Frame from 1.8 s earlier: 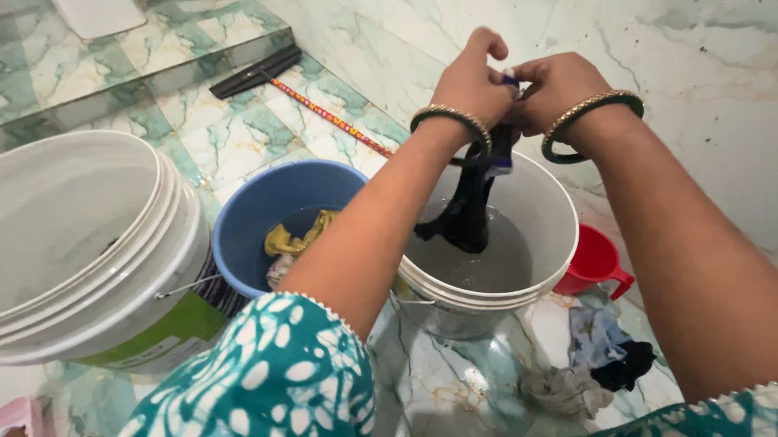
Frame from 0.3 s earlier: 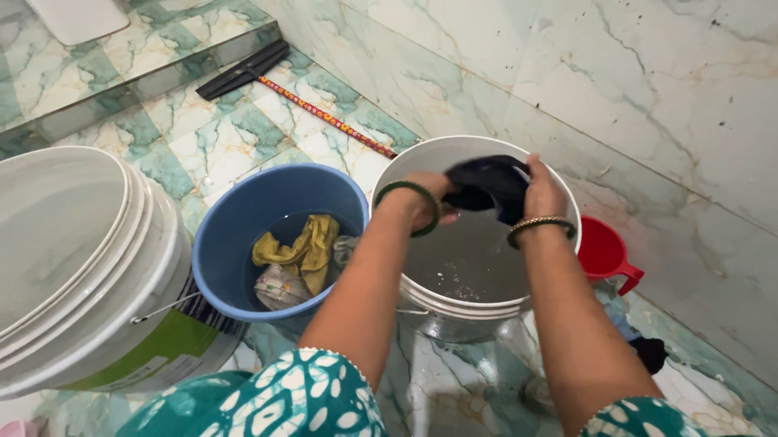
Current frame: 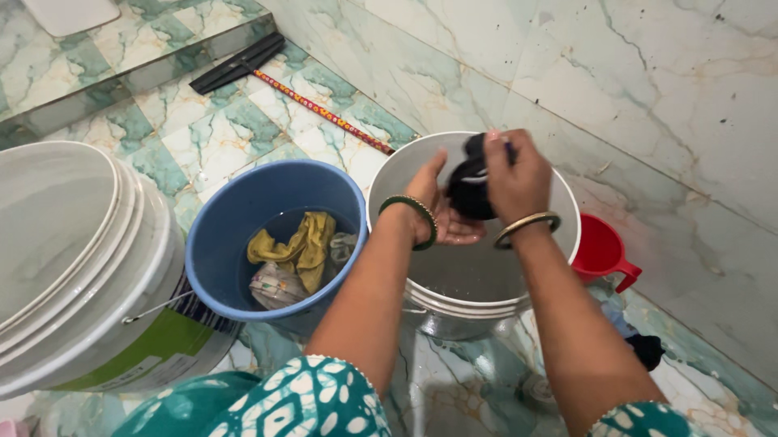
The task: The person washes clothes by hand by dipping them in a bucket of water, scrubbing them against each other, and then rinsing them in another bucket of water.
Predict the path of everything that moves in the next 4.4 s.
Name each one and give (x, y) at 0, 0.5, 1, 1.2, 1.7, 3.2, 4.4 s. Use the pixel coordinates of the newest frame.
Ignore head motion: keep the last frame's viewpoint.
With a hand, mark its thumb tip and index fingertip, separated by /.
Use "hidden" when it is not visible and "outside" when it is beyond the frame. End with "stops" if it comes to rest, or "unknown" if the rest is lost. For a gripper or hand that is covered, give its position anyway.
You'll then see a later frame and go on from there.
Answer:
dark garment with blue trim: (474, 182) (471, 181) (466, 188) (444, 175) (486, 194) (300, 259) (300, 259)
plain black garment: (646, 351) (646, 351) (646, 351) (646, 351) (646, 351) (646, 351) (621, 337)
left hand: (451, 160)/(470, 195) (479, 149)/(453, 142) (462, 145)/(449, 137) (395, 138)/(393, 137) (474, 104)/(486, 156) (471, 137)/(468, 135) (661, 290)/(653, 275)
right hand: (497, 134)/(502, 146) (497, 160)/(483, 165) (465, 171)/(449, 170) (492, 149)/(465, 149) (488, 170)/(469, 163) (497, 134)/(453, 144) (618, 312)/(616, 316)

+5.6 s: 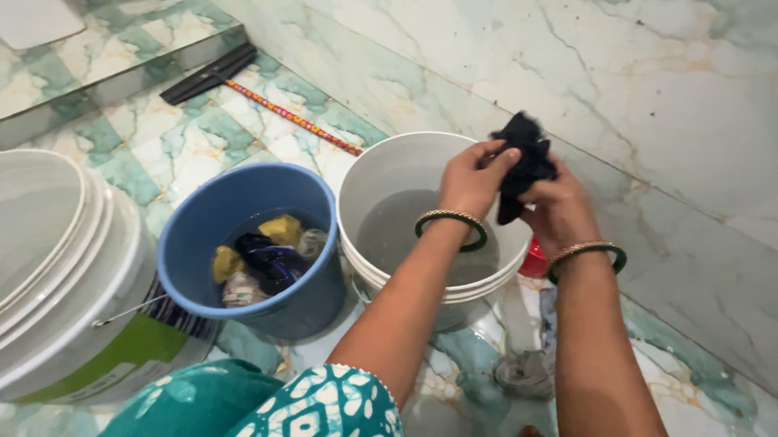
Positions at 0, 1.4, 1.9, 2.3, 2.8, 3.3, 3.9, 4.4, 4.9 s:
plain black garment: (520, 164) (460, 213) (450, 203) (444, 167) (425, 233) (430, 260) (426, 192) (422, 222) (426, 249)
left hand: (519, 157)/(504, 144) (463, 192)/(451, 188) (412, 187)/(425, 185) (419, 191)/(408, 133) (407, 230)/(397, 208) (410, 244)/(402, 238) (403, 182)/(402, 178) (415, 235)/(414, 237) (413, 231)/(407, 232)
right hand: (540, 186)/(533, 149) (476, 175)/(480, 171) (515, 191)/(496, 179) (491, 198)/(488, 144) (444, 245)/(443, 210) (448, 287)/(454, 272) (454, 184)/(454, 170) (436, 237)/(435, 237) (439, 257)/(442, 253)

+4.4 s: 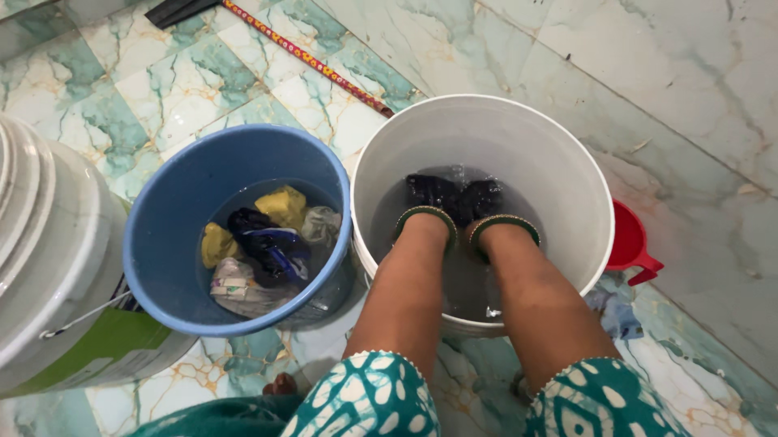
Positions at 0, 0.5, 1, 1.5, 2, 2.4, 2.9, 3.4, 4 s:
plain black garment: (457, 202) (460, 238) (473, 165) (461, 198) (465, 253) (464, 196) (465, 175) (454, 195) (457, 208)
left hand: (446, 215)/(444, 216) (445, 211)/(436, 210) (444, 142)/(441, 115) (444, 209)/(439, 201) (443, 223)/(438, 221) (439, 172)/(437, 169) (442, 160)/(438, 140) (446, 215)/(441, 209) (446, 221)/(442, 219)
right hand: (470, 218)/(469, 216) (474, 246)/(477, 241) (505, 143)/(510, 120) (472, 235)/(472, 229) (469, 264)/(469, 262) (482, 167)/(487, 165) (488, 166)/(486, 141) (477, 233)/(475, 227) (465, 236)/(465, 230)

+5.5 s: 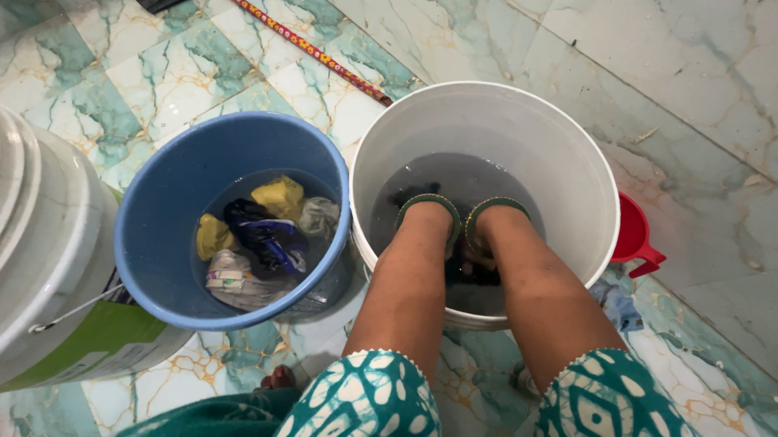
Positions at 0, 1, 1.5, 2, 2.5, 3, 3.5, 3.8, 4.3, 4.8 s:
plain black garment: (459, 249) (465, 169) (446, 198) (463, 273) (465, 241) (461, 227) (463, 236) (462, 227) (456, 219) (462, 235)
left hand: (446, 218)/(443, 209) (457, 150)/(457, 123) (448, 207)/(437, 191) (448, 213)/(440, 201) (445, 221)/(441, 208) (448, 218)/(442, 209) (441, 198)/(438, 194) (433, 187)/(432, 187) (447, 207)/(442, 203) (444, 211)/(437, 204)
right hand: (477, 246)/(478, 241) (478, 145)/(479, 121) (475, 230)/(475, 225) (475, 246)/(479, 245) (465, 213)/(466, 198) (480, 237)/(477, 229) (478, 214)/(479, 205) (478, 193)/(470, 182) (481, 231)/(479, 226) (477, 216)/(478, 209)

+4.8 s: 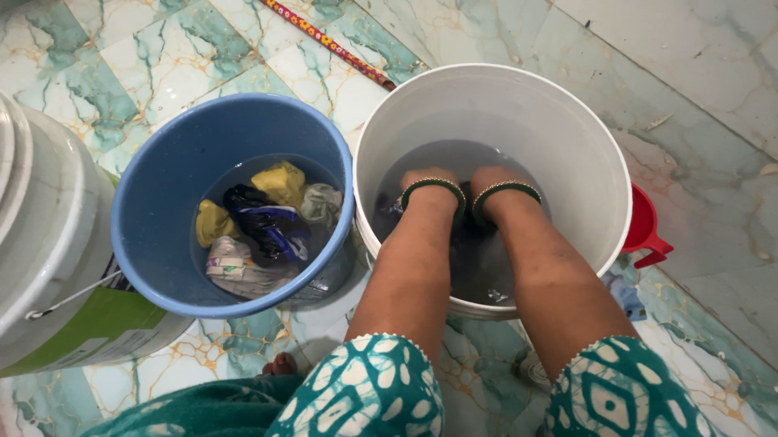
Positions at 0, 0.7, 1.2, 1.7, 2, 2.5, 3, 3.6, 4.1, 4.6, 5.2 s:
plain black garment: (467, 218) (467, 224) (471, 189) (478, 162) (456, 172) (465, 222) (465, 209) (469, 201) (469, 216) (468, 209) (478, 143)
left hand: (448, 194)/(441, 188) (451, 190)/(448, 186) (443, 137)/(441, 134) (457, 125)/(461, 119) (443, 189)/(443, 192) (450, 205)/(450, 205) (454, 208)/(453, 205) (453, 215)/(450, 209) (454, 216)/(448, 210) (457, 212)/(452, 202) (450, 131)/(458, 108)
right hand: (482, 200)/(483, 193) (477, 216)/(479, 210) (494, 139)/(491, 138) (513, 119)/(506, 118) (490, 188)/(489, 184) (481, 225)/(482, 220) (483, 204)/(483, 198) (489, 196)/(492, 190) (484, 218)/(488, 214) (470, 213)/(475, 203) (512, 132)/(504, 110)

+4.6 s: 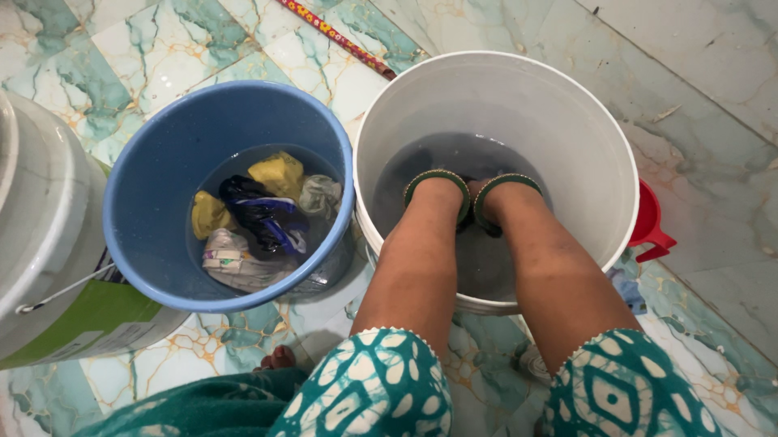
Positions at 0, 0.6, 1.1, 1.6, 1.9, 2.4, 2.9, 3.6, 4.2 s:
plain black garment: (468, 200) (480, 131) (478, 142) (469, 175) (473, 188) (471, 183) (470, 184) (472, 182) (471, 171)
left hand: (457, 203)/(452, 192) (451, 119)/(459, 95) (449, 123)/(460, 116) (449, 192)/(448, 188) (452, 198)/(449, 193) (455, 193)/(450, 187) (458, 191)/(451, 184) (451, 183)/(440, 176) (447, 185)/(436, 187)
right hand: (470, 204)/(475, 194) (515, 120)/(507, 97) (510, 134)/(502, 117) (487, 210)/(478, 206) (495, 233)/(489, 225) (492, 233)/(489, 230) (497, 223)/(495, 220) (496, 193)/(496, 188) (500, 186)/(502, 178)

